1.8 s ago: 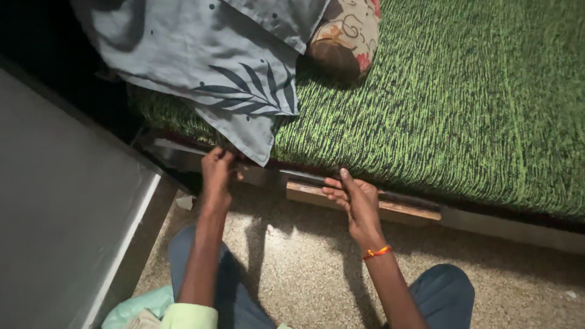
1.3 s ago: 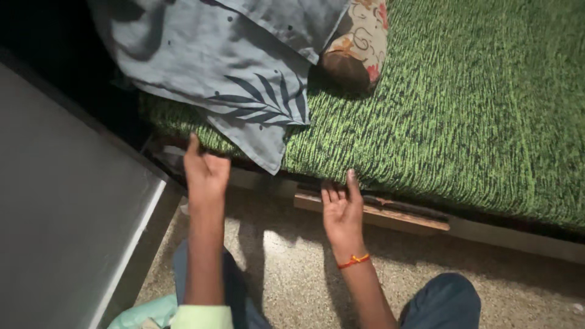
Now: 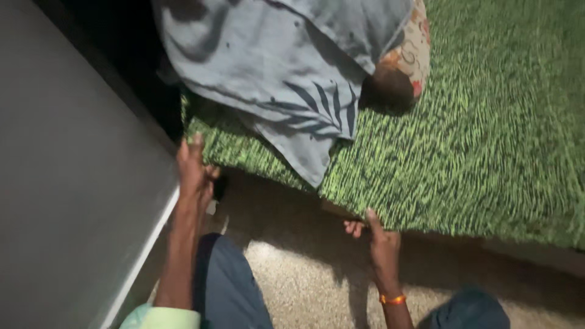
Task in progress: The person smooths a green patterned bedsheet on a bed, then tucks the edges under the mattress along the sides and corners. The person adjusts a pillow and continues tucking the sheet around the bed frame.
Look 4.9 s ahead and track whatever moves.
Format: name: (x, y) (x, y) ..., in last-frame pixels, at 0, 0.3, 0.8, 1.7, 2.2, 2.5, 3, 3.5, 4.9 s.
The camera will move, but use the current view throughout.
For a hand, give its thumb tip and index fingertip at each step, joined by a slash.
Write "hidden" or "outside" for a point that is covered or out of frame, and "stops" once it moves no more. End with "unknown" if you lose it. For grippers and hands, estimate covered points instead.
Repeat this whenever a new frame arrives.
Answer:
green patterned bedsheet: (448, 151) (444, 135) (430, 138) (519, 21) stops
grey leaf-print pillow stack: (279, 50) (279, 50) (269, 10) outside (286, 1) (285, 17) (286, 21) (292, 3) outside
beige floral cushion: (405, 64) (405, 64) (405, 64) (405, 64) (405, 64) (405, 64) (405, 64) (405, 64) (419, 32)
left hand: (195, 137)/(195, 134) (200, 136)/(197, 136) (200, 141)/(200, 145) (262, 111)/(249, 100) (239, 79)/(252, 65) (256, 89)/(267, 82) (274, 98)/(282, 96) (280, 102)/(285, 101) (321, 22)/outside
right hand: (369, 210)/(357, 224) (342, 204)/(354, 202) (302, 85)/(280, 38) (386, 11)/outside outside outside outside outside (453, 50)/(445, 39)

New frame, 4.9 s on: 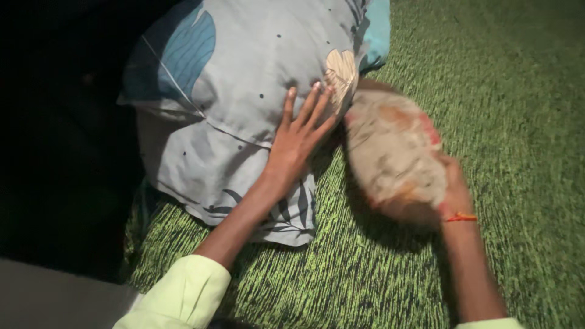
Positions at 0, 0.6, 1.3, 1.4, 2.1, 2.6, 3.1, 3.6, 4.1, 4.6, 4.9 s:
green patterned bedsheet: (494, 164) (494, 164) (361, 293) (355, 316) outside outside outside outside outside outside outside
grey leaf-print pillow stack: (247, 101) (245, 115) (259, 196) stops
beige floral cushion: (395, 154) (364, 106) (300, 260) stops
left hand: (303, 150)/(334, 111) (317, 175)/(329, 141) (251, 284)/(243, 260) (259, 295)/(253, 267) (160, 281)/(115, 277) (147, 272)/(141, 266) (169, 259)/(163, 242) (162, 265)/(151, 243) (153, 270)/(145, 258) (154, 307)/(154, 293) (139, 322)/(137, 311)
right hand: (429, 166)/(420, 152) (388, 124)/(381, 119) outside/(270, 270) outside/(263, 276) (296, 319)/(268, 302) (308, 320)/(286, 303) (313, 317)/(296, 296) (304, 321)/(287, 303) (300, 326)/(282, 311) outside/(286, 318) outside

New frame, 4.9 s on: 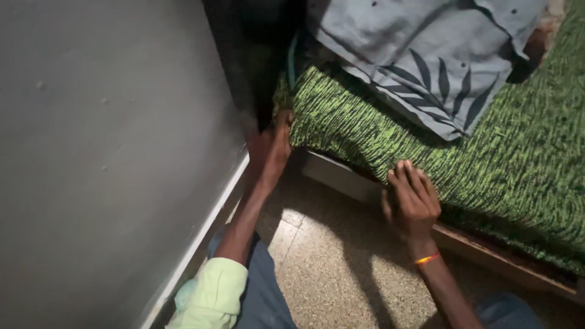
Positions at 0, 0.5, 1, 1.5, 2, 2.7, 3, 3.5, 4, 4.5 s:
green patterned bedsheet: (498, 164) (507, 136) (507, 168) (515, 167) (508, 148) (508, 136) (507, 143) (514, 137) (525, 145) (523, 149)
left hand: (284, 125)/(289, 114) (291, 113)/(292, 103) (302, 133)/(294, 119) (330, 156)/(311, 141) (311, 136)/(313, 132) (307, 128)/(306, 123) (291, 123)/(289, 125) (301, 141)/(305, 125) (335, 168)/(342, 152) (345, 179)/(350, 160)
right hand: (383, 189)/(392, 173) (397, 144)/(401, 143) (383, 182)/(381, 165) (374, 179)/(370, 164) (370, 174)/(354, 148) (332, 170)/(336, 139) (323, 163)/(331, 139) (337, 152)/(342, 132) (361, 177)/(369, 156) (358, 188)/(366, 162)

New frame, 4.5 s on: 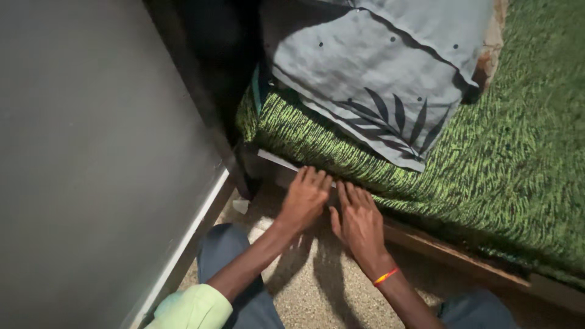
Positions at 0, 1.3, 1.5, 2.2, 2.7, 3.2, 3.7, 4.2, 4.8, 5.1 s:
green patterned bedsheet: (494, 164) (500, 166) (504, 168) (514, 173) (535, 172) (564, 176) outside outside outside outside
left hand: (322, 198)/(326, 179) (255, 154)/(259, 135) (273, 178)/(269, 149) (346, 221)/(358, 200) (351, 239)/(377, 203) (367, 222)/(369, 219) (438, 224)/(453, 207) (464, 193)/(467, 159) (479, 193)/(482, 153) (477, 205)/(484, 168)
right hand: (334, 209)/(342, 182) (324, 199)/(319, 179) (374, 229)/(384, 203) (365, 205)/(373, 205) (403, 242)/(407, 228) (448, 246)/(452, 230) (463, 249)/(459, 232) (460, 249)/(465, 243) (499, 280)/(491, 260) (493, 283)/(489, 258)

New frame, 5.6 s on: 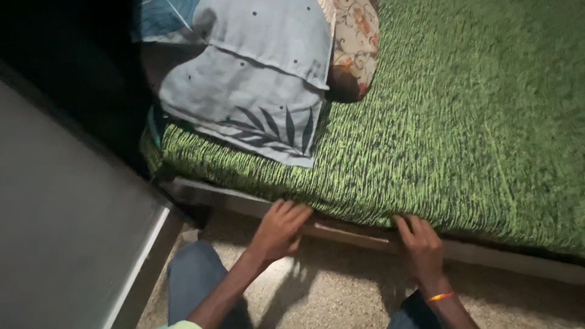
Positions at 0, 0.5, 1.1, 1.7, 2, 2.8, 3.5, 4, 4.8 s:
green patterned bedsheet: (434, 137) (430, 138) (431, 146) (426, 145) (424, 142) (431, 144) (427, 151) (416, 147) (402, 137)
left hand: (297, 235)/(308, 210) (309, 237)/(316, 202) (307, 236)/(314, 214) (295, 243)/(297, 206) (289, 232)/(290, 202) (278, 237)/(284, 208) (269, 238)/(277, 201) (248, 213)/(254, 191) (219, 197)/(222, 179)
right hand: (408, 234)/(398, 214) (377, 242)/(374, 218) (345, 242)/(352, 220) (328, 238)/(326, 212) (320, 224)/(322, 208) (317, 234)/(320, 213) (297, 228)/(299, 205) (313, 220)/(314, 201) (275, 213)/(276, 190)

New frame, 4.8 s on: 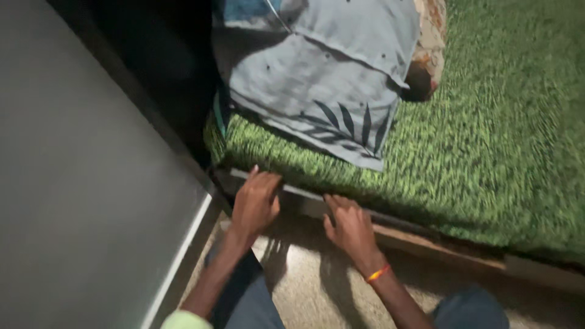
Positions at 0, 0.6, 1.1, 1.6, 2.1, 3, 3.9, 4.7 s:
green patterned bedsheet: (480, 151) (454, 158) (441, 159) (432, 163) (437, 160) (412, 148) (325, 167) (428, 144)
left hand: (274, 195)/(280, 177) (261, 178)/(271, 164) (242, 162)/(239, 136) (258, 172)/(248, 155) (252, 174)/(251, 170) (235, 166)/(233, 156) (247, 170)/(245, 169) (251, 160)/(247, 153)
right hand: (327, 216)/(330, 194) (313, 196)/(315, 186) (282, 194)/(280, 178) (253, 160)/(242, 141) (250, 153)/(242, 134) (234, 155)/(247, 145) (262, 131)/(265, 127) (237, 148)/(247, 136)

